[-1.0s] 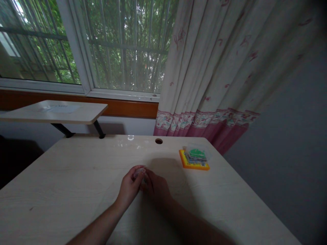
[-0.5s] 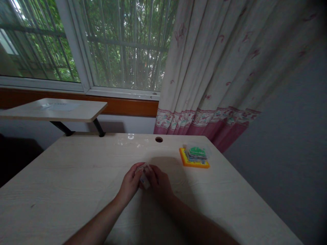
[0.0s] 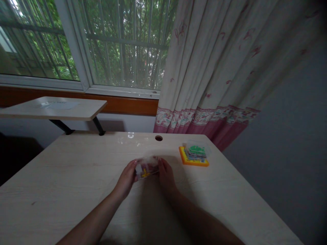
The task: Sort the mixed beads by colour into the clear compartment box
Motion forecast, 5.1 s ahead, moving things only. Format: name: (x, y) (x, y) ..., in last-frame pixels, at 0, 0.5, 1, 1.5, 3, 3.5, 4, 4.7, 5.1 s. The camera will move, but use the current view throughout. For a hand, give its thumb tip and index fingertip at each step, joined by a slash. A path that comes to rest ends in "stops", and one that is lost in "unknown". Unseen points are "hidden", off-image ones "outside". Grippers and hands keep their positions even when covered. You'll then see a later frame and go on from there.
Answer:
small clear hinged box (for yellow beads): (147, 167) (143, 166) (141, 166) (143, 166) (143, 166) (144, 164) (150, 155) stops
yellow beads: (145, 175) (140, 172) (137, 173) (138, 172) (141, 173) (139, 171) hidden hidden hidden
left hand: (137, 160)/(141, 160) (132, 159)/(139, 160) (130, 158)/(138, 160) (132, 158)/(140, 159) (135, 161)/(139, 158) (135, 160)/(139, 157) (148, 177)/(146, 164) (142, 163)/(140, 163) (104, 161)/(102, 160)
right hand: (159, 159)/(153, 159) (156, 159)/(151, 159) (153, 161)/(150, 164) (155, 160)/(151, 163) (155, 170)/(151, 164) (153, 165)/(152, 161) (160, 158)/(158, 161) stops

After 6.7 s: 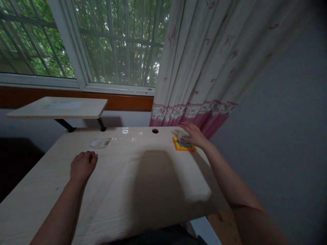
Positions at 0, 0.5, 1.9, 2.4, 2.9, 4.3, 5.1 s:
clear hinged box (for green beads): (185, 135) (184, 135) (99, 151) (94, 150) (96, 153) (119, 133) (118, 134)
green beads: (185, 137) (183, 135) (96, 153) (88, 154) (92, 160) (102, 161) hidden
left hand: (96, 155)/(93, 156) (97, 154)/(92, 156) (88, 149)/(90, 141) (83, 150)/(83, 145) (90, 154)/(91, 149) (112, 167)/(107, 154) (103, 160)/(106, 156)
right hand: (180, 138)/(178, 126) (185, 139)/(184, 128) (110, 142)/(104, 140) (105, 151)/(99, 145) (111, 157)/(106, 153) (125, 130)/(124, 130) (122, 132)/(124, 140)

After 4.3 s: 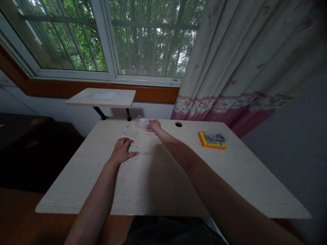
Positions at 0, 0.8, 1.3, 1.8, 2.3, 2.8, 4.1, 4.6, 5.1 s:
clear hinged box (for dark brown beads): (215, 137) (215, 137) (215, 137) (215, 137) (168, 137) (131, 138) (130, 139) (133, 139) (128, 133)
dark brown beads: (217, 137) (217, 137) (217, 137) (219, 137) (173, 139) (134, 141) hidden (134, 142) (127, 137)
left hand: (138, 153)/(134, 142) (131, 146)/(133, 143) (131, 145)/(132, 144) (133, 149)/(130, 143) (139, 148)/(138, 140) (134, 142)/(131, 137) (131, 142)/(132, 138) (127, 141)/(129, 132) (118, 133)/(120, 131)
right hand: (149, 121)/(148, 122) (147, 123)/(148, 130) (189, 128)/(188, 124) (218, 141)/(216, 131) (170, 144)/(168, 131) (137, 144)/(133, 137) (135, 142)/(137, 143) (136, 132)/(138, 134) (136, 125)/(134, 126)

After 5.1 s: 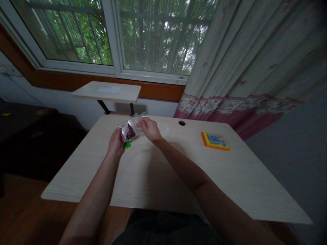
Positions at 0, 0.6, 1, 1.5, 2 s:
clear hinged box (for dark brown beads): (131, 128) (128, 133) (129, 134) (129, 136) (129, 133)
dark brown beads: (130, 133) (123, 135) (124, 136) (125, 142) (125, 142)
left hand: (121, 128)/(123, 126) (121, 132)/(122, 128) (121, 135)/(123, 132) (124, 136)/(125, 134) (123, 133)/(124, 130)
right hand: (140, 121)/(137, 122) (138, 136)/(137, 133) (139, 138)/(138, 137) (143, 140)/(139, 140) (144, 135)/(140, 133)

